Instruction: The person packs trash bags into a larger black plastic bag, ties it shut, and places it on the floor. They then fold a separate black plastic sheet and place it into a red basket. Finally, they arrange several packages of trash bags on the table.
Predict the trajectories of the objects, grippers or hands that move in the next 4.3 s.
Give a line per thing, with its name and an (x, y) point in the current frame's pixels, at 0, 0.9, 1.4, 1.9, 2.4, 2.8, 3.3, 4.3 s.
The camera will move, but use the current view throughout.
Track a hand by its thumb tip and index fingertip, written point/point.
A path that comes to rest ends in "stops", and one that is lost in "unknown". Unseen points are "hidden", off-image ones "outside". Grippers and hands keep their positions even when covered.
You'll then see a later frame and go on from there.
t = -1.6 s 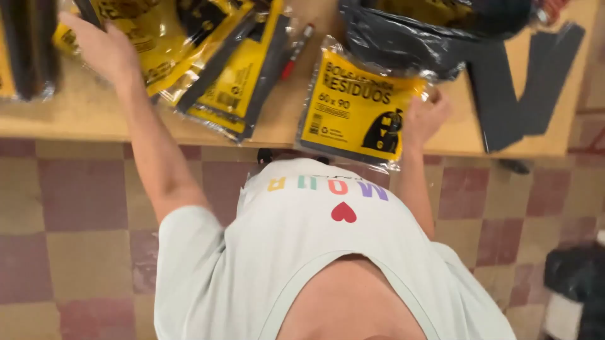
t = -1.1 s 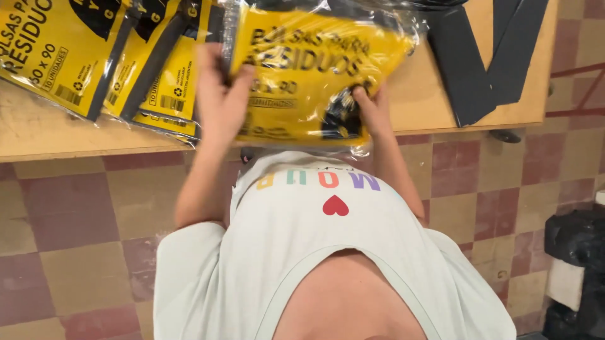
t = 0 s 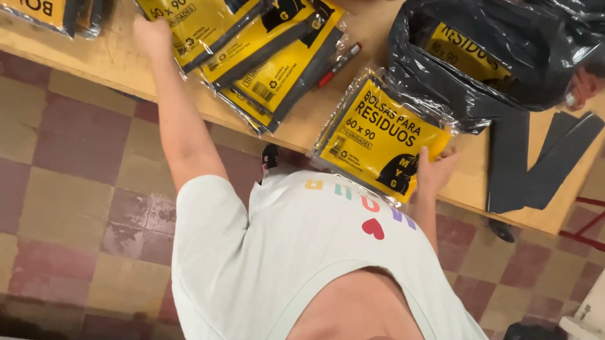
stack of yellow trash bag packages: (378, 140) (384, 142) (416, 177) (402, 141) (400, 140) (406, 141) (422, 145) (414, 144)
yellow trash bag package: (383, 137) (386, 140) (398, 169) hidden hidden hidden hidden hidden
yellow trash bag package: (194, 21) (228, 24) (481, 144) (410, 134) (409, 135) (417, 136) (444, 145) hidden
yellow trash bag package: hidden hidden (291, 78) (291, 78) (278, 69) (263, 68) (282, 47) (416, 141)
left hand: (156, 23)/(155, 18) (190, 33)/(182, 25) (372, 121)/(363, 112) (355, 98)/(344, 94) (245, 80)/(242, 85) (233, 85)/(219, 78) (243, 74)/(231, 50) (372, 118)/(362, 96)
right hand: (425, 147)/(451, 148) (405, 137)/(417, 129) (451, 161)/(467, 129) (441, 160)/(435, 162) (444, 156)/(442, 156) (448, 154)/(449, 155) (454, 158)/(464, 157) (449, 154)/(449, 158)

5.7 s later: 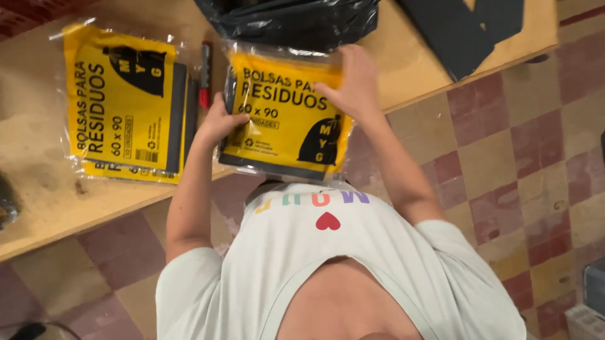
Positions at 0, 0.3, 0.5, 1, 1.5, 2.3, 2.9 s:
large black plastic bag: (288, 21) (288, 21) (288, 21) (288, 21) (288, 21) outside outside
stack of yellow trash bag packages: (285, 115) (289, 118) (289, 111) (287, 119) (292, 127) (325, 24) (329, 4)
left hand: (248, 115)/(234, 99) (255, 122)/(234, 101) (244, 122)/(198, 108) (276, 151)/(281, 154) (258, 157)/(244, 152) outside outside
right hand: (312, 83)/(336, 49) (281, 96)/(299, 86) (285, 96)/(297, 79) (281, 88)/(288, 88) (333, 130)/(317, 107) (337, 59)/(332, 50) (352, 3)/(340, 10)

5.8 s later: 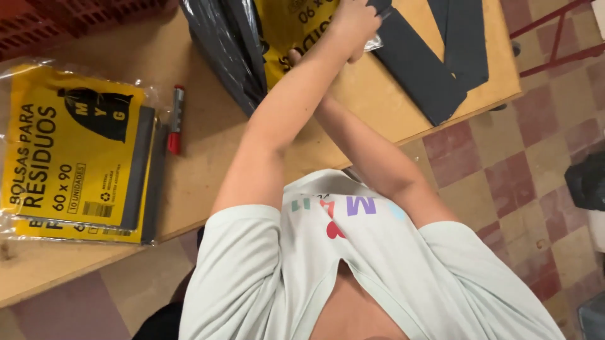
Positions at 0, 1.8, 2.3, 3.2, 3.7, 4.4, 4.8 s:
large black plastic bag: (255, 47) (277, 18) (290, 70) (260, 74) (252, 61) (250, 66) (263, 73)
stack of yellow trash bag packages: (295, 33) (271, 7) (271, 7) (279, 82) (269, 76) (275, 83) (276, 87)
right hand: (297, 63)/(312, 55) (332, 36)/(323, 51) outside (254, 120)/(232, 62) (239, 117)/(229, 69) (252, 127)/(232, 73) (251, 128)/(233, 76)

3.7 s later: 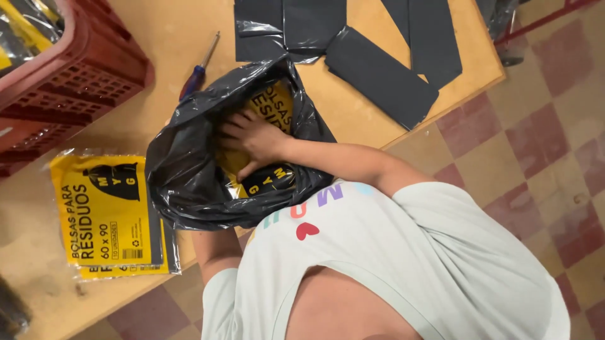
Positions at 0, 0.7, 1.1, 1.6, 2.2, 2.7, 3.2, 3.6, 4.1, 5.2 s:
large black plastic bag: (236, 146) (235, 155) (247, 158) (237, 179) (248, 183) (273, 173) (283, 148) (270, 151) (271, 142) (265, 150)
stack of yellow trash bag packages: (257, 142) (264, 146) (266, 146) (266, 158) (263, 159) (275, 144) hidden hidden hidden hidden
blue-handled screwdriver: (198, 74) (198, 74) (198, 74) (198, 74) (198, 74) (198, 74) (198, 74) (198, 74) (198, 74) (233, 75)
left hand: (103, 96)/(132, 96) (112, 97)/(153, 128) (174, 150)/(190, 171) (280, 215)/(280, 213) (292, 217)/(290, 214) (265, 226)/(239, 214) (253, 131)/(247, 125) (282, 162)/(259, 142) (265, 146)/(265, 141) (264, 154)/(265, 139)
right hand: (237, 185)/(221, 143) (250, 189)/(224, 144) (250, 188)/(227, 143) (265, 179)/(239, 146) (298, 183)/(270, 146) (320, 142)/(356, 110) (288, 158)/(295, 168) (281, 138)/(273, 136) (254, 129)/(257, 125) (232, 80)/(226, 79)

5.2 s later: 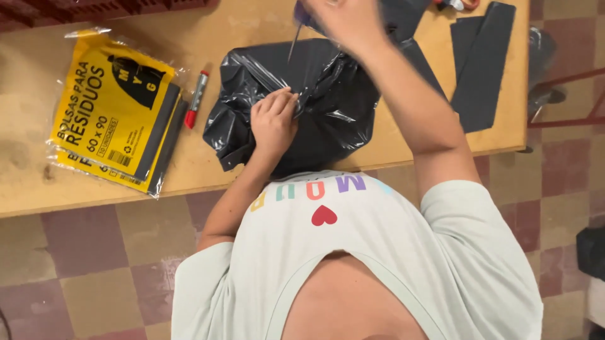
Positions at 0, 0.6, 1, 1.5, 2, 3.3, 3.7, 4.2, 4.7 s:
large black plastic bag: (293, 109) (297, 114) (305, 111) (303, 106) (305, 116) (284, 94) (284, 88) (284, 106) (295, 111)
blue-handled screwdriver: (301, 19) (335, 138) (457, 83) (440, 73) stops
left hand: (290, 113)/(298, 98) (287, 116)/(280, 117) (287, 112)/(282, 114) (290, 110)/(285, 117) (295, 115)/(286, 120) (288, 115)/(274, 116) (292, 113)/(276, 118) (287, 115)/(277, 111) (278, 112)/(276, 95)
right hand: (301, 19)/(297, 15) (328, 150)/(323, 134) (469, 96)/(480, 94) (442, 84)/(456, 85) (421, 94)/(417, 91) (297, 105)/(305, 106) (300, 104)/(307, 107) (301, 107)/(304, 100) (298, 98)/(306, 97)

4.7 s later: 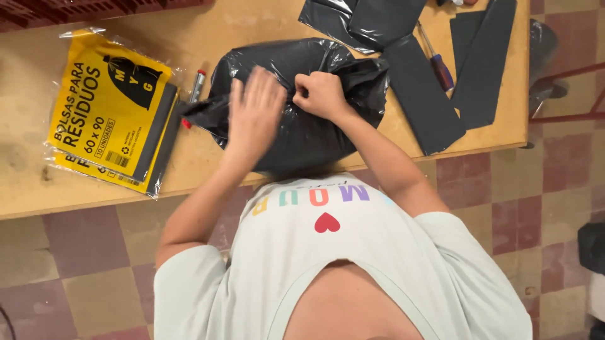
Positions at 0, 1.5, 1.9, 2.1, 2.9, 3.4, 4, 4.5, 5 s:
large black plastic bag: (291, 106) (291, 94) (288, 88) (288, 88) (293, 103) (297, 106) (296, 99) (296, 91) (296, 91)
left hand: (274, 106)/(271, 89) (277, 111)/(264, 116) (278, 113)/(266, 119) (279, 112)/(267, 117) (281, 111)/(258, 112) (279, 113)/(258, 119) (273, 120)/(256, 122) stops
right hand: (294, 93)/(302, 92) (304, 93)/(317, 99) (305, 91)/(318, 101) (306, 91)/(319, 101) (313, 97)/(332, 92) (315, 99)/(331, 97) stops

